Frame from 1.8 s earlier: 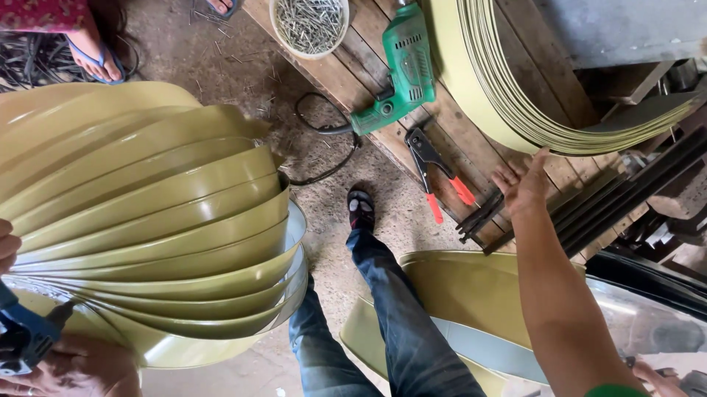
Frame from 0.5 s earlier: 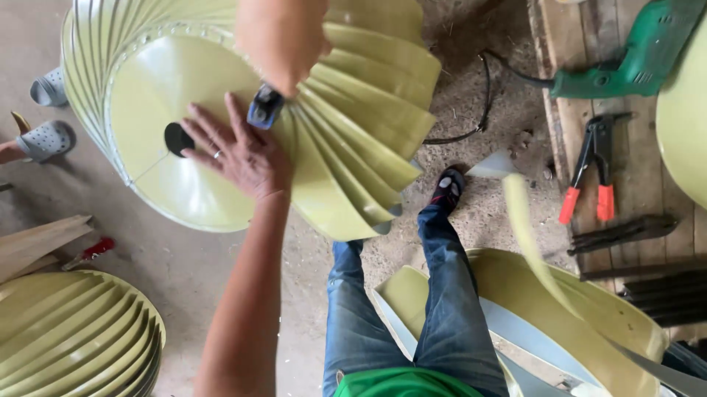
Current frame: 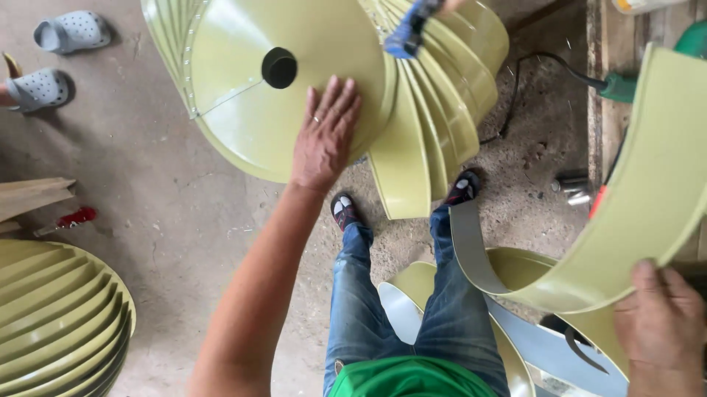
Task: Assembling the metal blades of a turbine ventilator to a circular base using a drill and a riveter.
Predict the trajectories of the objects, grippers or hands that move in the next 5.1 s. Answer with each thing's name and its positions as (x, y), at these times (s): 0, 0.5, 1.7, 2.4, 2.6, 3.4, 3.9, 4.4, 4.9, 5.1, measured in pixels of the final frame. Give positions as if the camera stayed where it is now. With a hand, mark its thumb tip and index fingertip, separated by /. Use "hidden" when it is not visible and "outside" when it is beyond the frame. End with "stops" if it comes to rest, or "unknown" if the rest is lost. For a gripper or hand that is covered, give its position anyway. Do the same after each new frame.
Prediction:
curved yellow-green metal blade: (613, 237) (422, 198) (387, 261) (388, 265) (385, 259) (397, 231) (391, 221) (374, 236) stops
left hand: (346, 120)/(354, 92) (340, 160)/(313, 124) (342, 153)/(307, 128) (348, 156)/(308, 129) (349, 155)/(309, 128) (333, 144)/(310, 123) (332, 143)/(308, 124) (335, 147)/(308, 126) stops
right hand: (648, 268)/(629, 251) (434, 217)/(459, 183) (412, 197)/(418, 213) (416, 196)/(418, 211) (413, 193)/(415, 206) (425, 169)/(427, 177) (423, 169)/(423, 173) (404, 170)/(413, 182) (401, 169)/(411, 188) (400, 170)/(410, 188)

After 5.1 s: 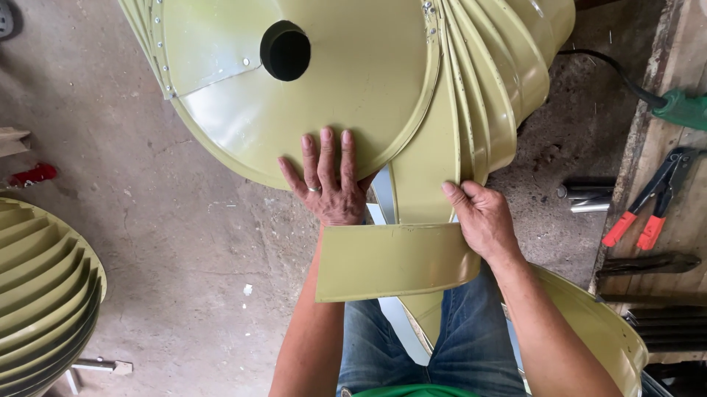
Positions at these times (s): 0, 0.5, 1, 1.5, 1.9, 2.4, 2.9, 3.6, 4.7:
curved yellow-green metal blade: (405, 260) (403, 229) (466, 200) (420, 188) (403, 187) (399, 194) (397, 190) (396, 191) (396, 199)
left hand: (374, 158)/(346, 132) (367, 157)/(350, 131) (379, 155)/(347, 130) (377, 155)/(343, 126) (367, 159)/(343, 127) (366, 157)/(343, 128) (364, 158)/(346, 129) (359, 155)/(346, 129) (380, 66)/(364, 31)
right hand: (446, 187)/(451, 207) (462, 194)/(466, 207) (487, 214)/(485, 212) (439, 178)/(466, 143) (418, 155)/(448, 114) (420, 151)/(449, 114) (419, 145)/(451, 108) (416, 145)/(445, 106) (410, 150)/(438, 111)

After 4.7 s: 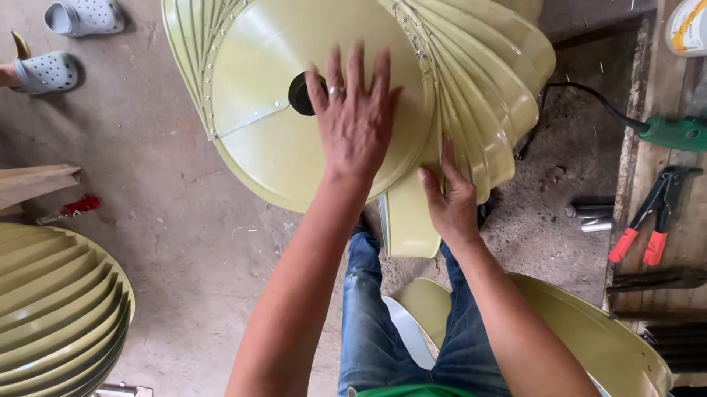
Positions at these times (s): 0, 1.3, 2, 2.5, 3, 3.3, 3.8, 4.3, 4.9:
curved yellow-green metal blade: (409, 215) (408, 191) (401, 204) (407, 202) (405, 204) (399, 204) (406, 201) (420, 178) (420, 178)
left hand: (393, 95)/(379, 65) (392, 81)/(378, 32) (444, 111)/(377, 45) (430, 84)/(375, 24) (397, 23)/outside (394, 29)/outside (420, 93)/(409, 38) (415, 86)/(400, 37) (430, 84)/(407, 30)
right hand: (421, 169)/(448, 133) (498, 194)/(498, 191) (424, 166)/(441, 134) (428, 166)/(446, 134) (423, 163)/(442, 133) (419, 163)/(436, 132) (425, 156)/(443, 126) (474, 166)/(485, 144) (501, 184)/(497, 183)

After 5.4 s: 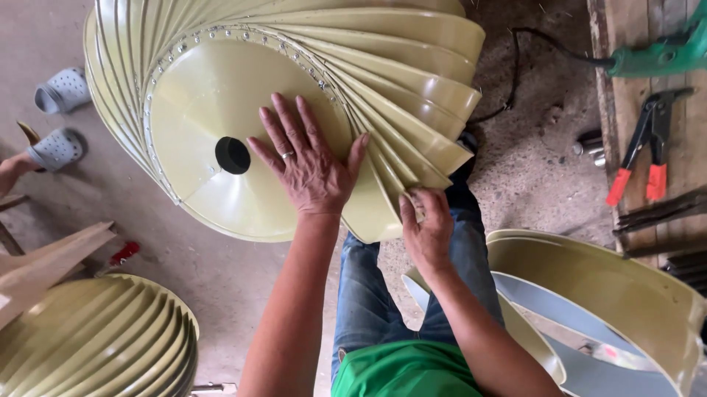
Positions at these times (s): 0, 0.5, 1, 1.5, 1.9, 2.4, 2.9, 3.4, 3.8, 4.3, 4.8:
green corded electric drill: (676, 53) (676, 53) (676, 53) (676, 53) (676, 53) (676, 53) (676, 53) (700, 56) outside (157, 312) (128, 298)
left hand: (368, 134)/(296, 95) (373, 133)/(296, 97) (371, 132)/(297, 97) (371, 132)/(297, 96) (372, 133)/(300, 94) (371, 133)/(297, 93) (377, 135)/(292, 100) (360, 145)/(280, 109) (335, 141)/(284, 114) (327, 143)/(281, 115) (329, 148)/(285, 121)
right hand: (402, 197)/(410, 189) (403, 186)/(404, 187) (401, 184)/(402, 189) (401, 186)/(402, 189) (408, 202)/(414, 195) (387, 210)/(386, 209) (616, 90)/(608, 110) outside/(703, 23) outside (425, 206)/(419, 127) (387, 201)/(374, 129)

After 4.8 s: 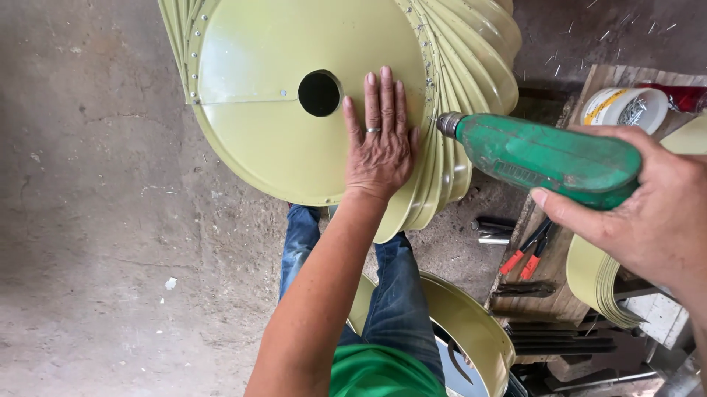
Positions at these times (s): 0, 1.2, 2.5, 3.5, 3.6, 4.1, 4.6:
green corded electric drill: (547, 159) (503, 216) (510, 246) (503, 252) (502, 252) (494, 232) (607, 218)
left hand: (416, 127)/(396, 80) (409, 141)/(389, 96) (407, 141)/(388, 95) (404, 139)/(386, 94) (405, 139)/(386, 94) (408, 139)/(389, 94) (418, 143)/(399, 94)
right hand: (541, 194)/(573, 132) (497, 188)/(533, 128) (501, 200)/(536, 136) (491, 204)/(529, 145) (491, 204)/(528, 144) (488, 194)/(520, 135) unknown

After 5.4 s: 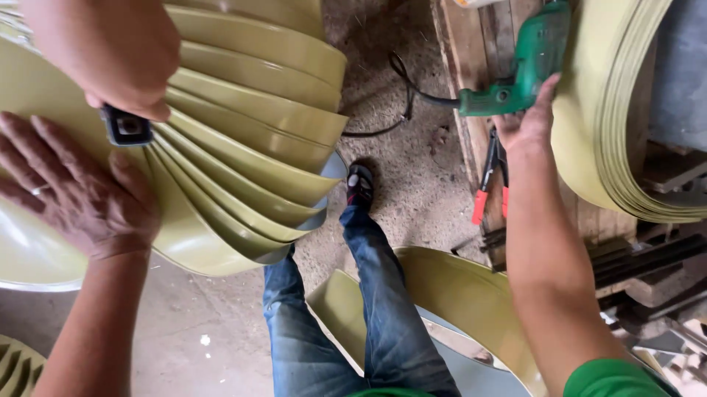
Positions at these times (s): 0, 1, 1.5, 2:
green corded electric drill: (536, 64) (504, 69) stops
curved yellow-green metal blade: hidden (563, 153) (513, 247) (459, 349)
left hand: (114, 155)/(38, 123) (131, 145)/(60, 113) (142, 147)/(92, 112) (155, 187)/(134, 208)
right hand: (563, 88)/(524, 85) (612, 209)/(583, 196) unknown

